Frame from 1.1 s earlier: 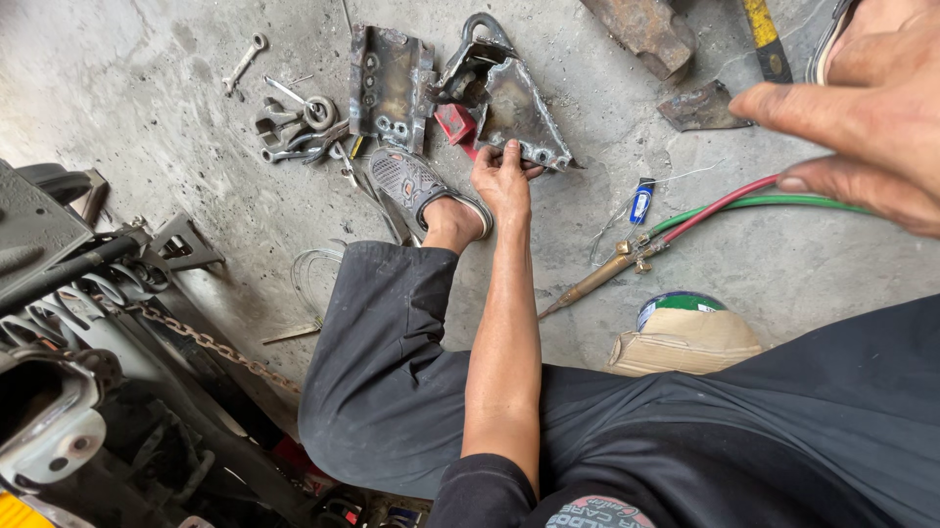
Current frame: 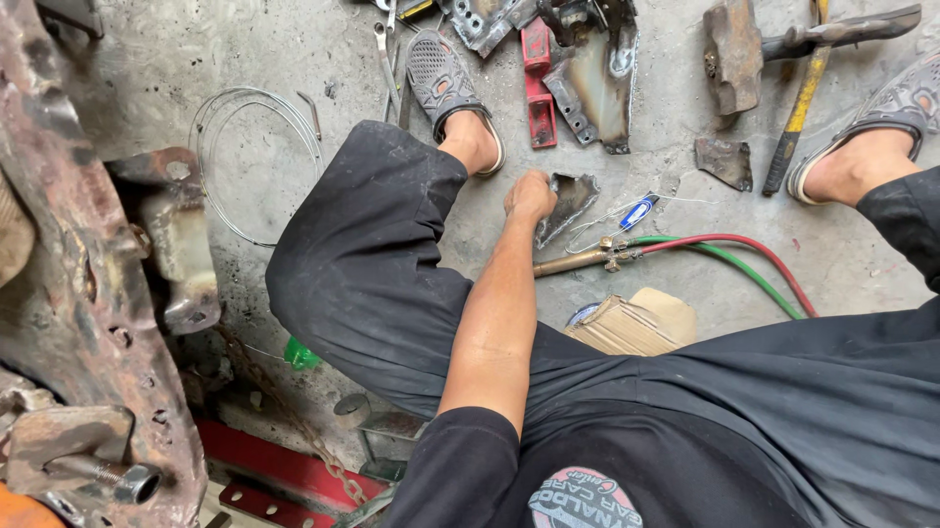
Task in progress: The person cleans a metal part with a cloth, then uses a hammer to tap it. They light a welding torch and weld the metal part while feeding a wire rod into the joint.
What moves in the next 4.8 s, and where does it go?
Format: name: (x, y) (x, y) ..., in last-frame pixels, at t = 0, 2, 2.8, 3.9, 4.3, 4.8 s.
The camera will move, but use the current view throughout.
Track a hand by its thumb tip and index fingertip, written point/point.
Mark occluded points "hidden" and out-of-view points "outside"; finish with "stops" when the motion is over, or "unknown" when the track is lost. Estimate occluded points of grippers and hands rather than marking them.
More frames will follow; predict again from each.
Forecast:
welded steel bracket with loop: (595, 73) (595, 73) (595, 73) (608, 19) (610, 5) outside
triangular steel offcut with holes: (567, 202) (553, 186) stops
white cloth rag: hidden outside (596, 179) (627, 91) (629, 101) (630, 71)
left hand: (547, 193)/(554, 181) (8, 118)/outside (582, 166)/(572, 158) (600, 81)/(607, 69) (609, 89)/(602, 69) (619, 78)/(616, 57)
right hand: (799, 128)/(801, 71) (807, 74)/(812, 23) (871, 126)/(877, 71) (883, 86)/(903, 17) (822, 119)/(822, 63) (624, 67)/(623, 64)

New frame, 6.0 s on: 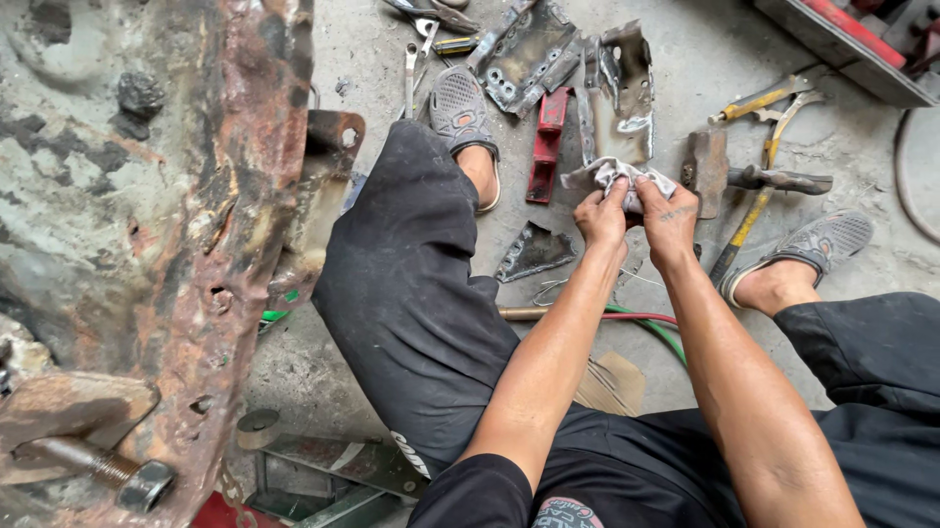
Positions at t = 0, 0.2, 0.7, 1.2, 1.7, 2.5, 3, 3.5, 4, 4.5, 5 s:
welded steel bracket with loop: (617, 103) (652, 94) (682, 120) (690, 116) (688, 107) (677, 95) (614, 130) (606, 152) stops
white cloth rag: (617, 177) (626, 171) (650, 157) (643, 153) (645, 137) (647, 159) (608, 214) (616, 232) (616, 258) (573, 222) (569, 217)
left hand: (621, 167)/(627, 177) (640, 177)/(634, 185) (663, 192)/(648, 194) (649, 179)/(636, 174) (648, 165)/(631, 165) (640, 161)/(630, 162) (595, 218)/(596, 206) (624, 242)/(623, 237) (639, 278)/(636, 273) (544, 215)/(533, 206) (551, 206)/(529, 205)
right hand: (638, 174)/(633, 176) (651, 181)/(648, 179) (673, 196)/(691, 183) (663, 177)/(667, 172) (659, 180)/(659, 147) (656, 188)/(659, 183) (612, 236)/(620, 216) (634, 253)/(637, 240) (643, 281)/(644, 285) (638, 278)/(635, 268) (644, 284)/(643, 275)

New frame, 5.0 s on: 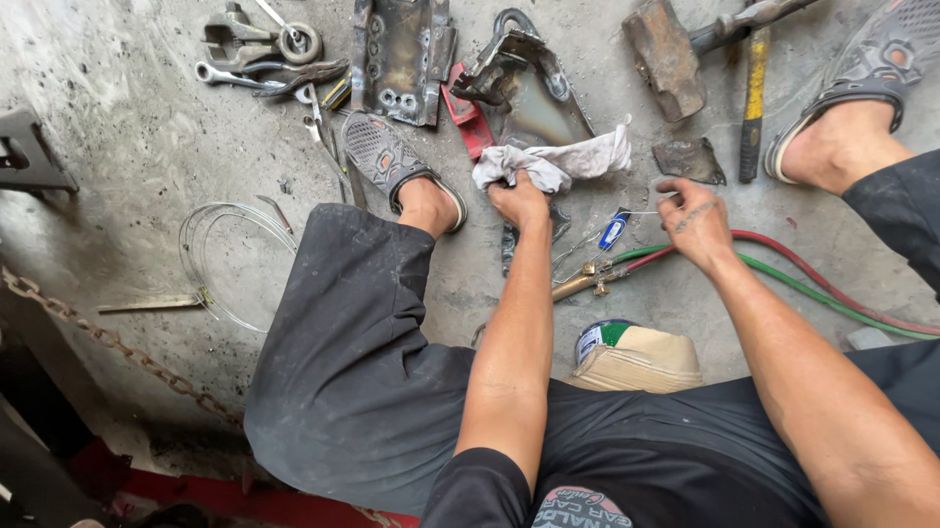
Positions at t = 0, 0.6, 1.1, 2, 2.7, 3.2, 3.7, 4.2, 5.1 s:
welded steel bracket with loop: (529, 91) (529, 91) (551, 85) (553, 85) (587, 58) (636, 43) (638, 34) stops
white cloth rag: (549, 161) (556, 162) (565, 158) (552, 146) (583, 127) (621, 112) (609, 101) (605, 93) (613, 100)
yellow-handled hammer: (755, 91) (755, 91) (755, 91) (755, 91) (754, 77) (794, 63) (758, 101) (711, 95) (745, 93)
left hand: (523, 164)/(503, 172) (540, 156)/(518, 154) (541, 161)/(526, 146) (560, 134)/(551, 130) (578, 110)/(576, 105) (629, 112)/(608, 112) (613, 105)/(592, 106) (615, 99)/(596, 93) (623, 103)/(601, 92)
right hand: (659, 199)/(658, 185) (677, 182)/(680, 164) (614, 166)/(617, 162) (605, 171)/(586, 131) (729, 130)/(764, 90) (762, 124)/(769, 119) (735, 151)/(756, 134) (707, 153)/(724, 146) (736, 130)/(755, 119)

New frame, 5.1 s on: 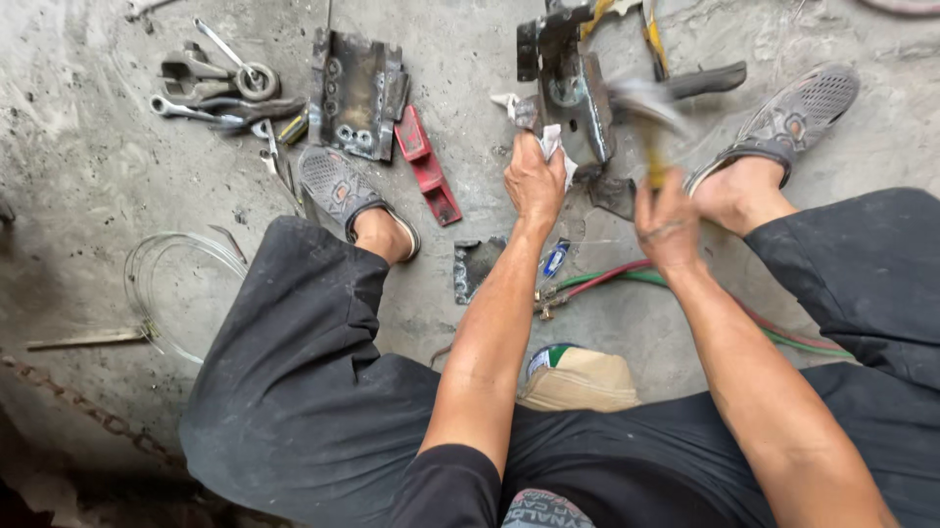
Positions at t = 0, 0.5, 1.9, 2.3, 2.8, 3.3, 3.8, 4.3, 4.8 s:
yellow-handled hammer: (652, 144) (661, 128) (717, 95) (657, 117) (692, 172) (757, 150) (738, 139) (681, 127) (657, 133)
right hand: (651, 174)/(665, 165) (646, 167)/(662, 159) (669, 167)/(687, 160) (656, 184)/(671, 176) (663, 189)/(672, 185) (686, 187)/(698, 178) (685, 197)/(697, 188) (661, 201)/(679, 191) (655, 195)/(668, 191)

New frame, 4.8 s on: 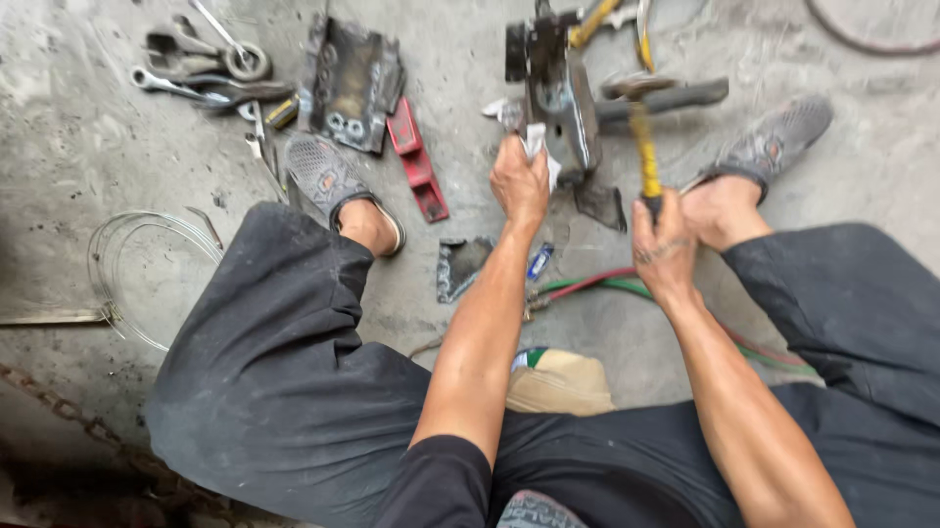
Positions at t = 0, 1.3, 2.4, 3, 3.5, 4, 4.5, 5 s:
welded steel bracket with loop: (554, 94) (554, 100) (549, 93) (552, 99) (549, 103) (549, 99) (499, 131) (499, 130)
white cloth rag: (536, 141) (538, 153) (536, 148) (535, 147) (535, 149) (531, 146) (496, 187) (496, 185)
yellow-handled hammer: (645, 144) (644, 137) (604, 164) (652, 137) (616, 184) (662, 166) (647, 169) (640, 162)
left hand: (543, 142)/(525, 145) (546, 153)/(531, 153) (545, 149)/(526, 151) (543, 148)/(524, 148) (543, 153)/(524, 149) (531, 136)/(523, 130) (494, 157)/(500, 151) (492, 153)/(502, 147)
right hand: (639, 204)/(652, 202) (631, 188)/(645, 187) (623, 210)/(637, 206) (643, 200)/(656, 197) (632, 226)/(644, 219) (664, 222)/(685, 213) (669, 201)/(669, 202) (655, 182)/(649, 183)

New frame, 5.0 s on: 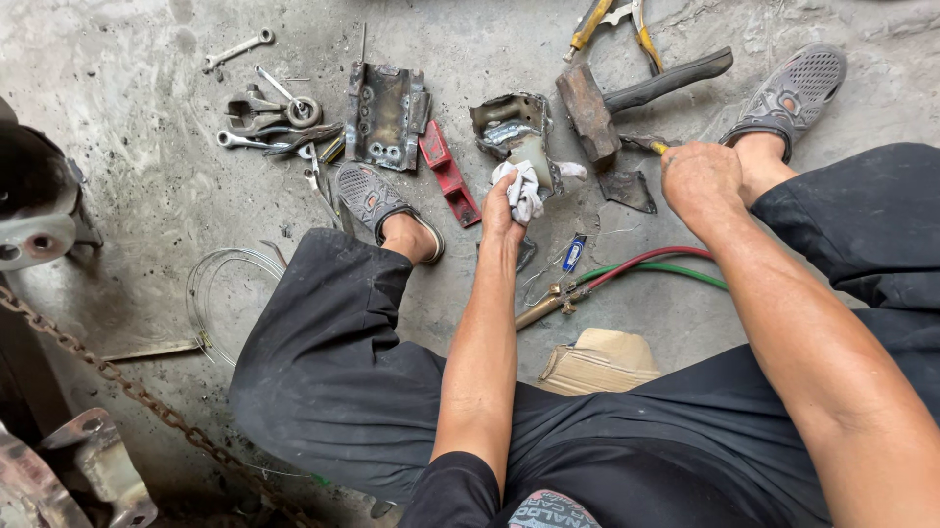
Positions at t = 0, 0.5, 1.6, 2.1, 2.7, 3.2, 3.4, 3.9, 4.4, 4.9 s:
welded steel bracket with loop: (519, 139) (518, 136) (494, 115) (501, 115) (504, 120) stops
white cloth rag: (521, 189) (526, 183) (496, 155) (498, 154) (496, 156) (497, 151) (498, 159) (499, 161) stops
yellow-handled hammer: (658, 148) (656, 149) (560, 163) (568, 154) (563, 166) (583, 163) (605, 111) (595, 119) (586, 114) (602, 167)
left hand: (514, 160)/(523, 154) (518, 159)/(520, 154) (503, 160)/(487, 159) (504, 156)/(492, 161) (504, 160)/(485, 151) (509, 162)/(492, 151) (503, 161)/(492, 154) (505, 165)/(490, 158) (506, 165)/(494, 168) (509, 165)/(496, 164)
right hand: (676, 164)/(671, 167) (677, 176)/(674, 179) (587, 202)/(598, 188) (582, 197)/(593, 185) (589, 209)/(599, 203) (596, 207)/(608, 198) (599, 183)/(609, 176) (588, 175)/(601, 169) (580, 168)/(593, 161) (592, 191)/(605, 183)

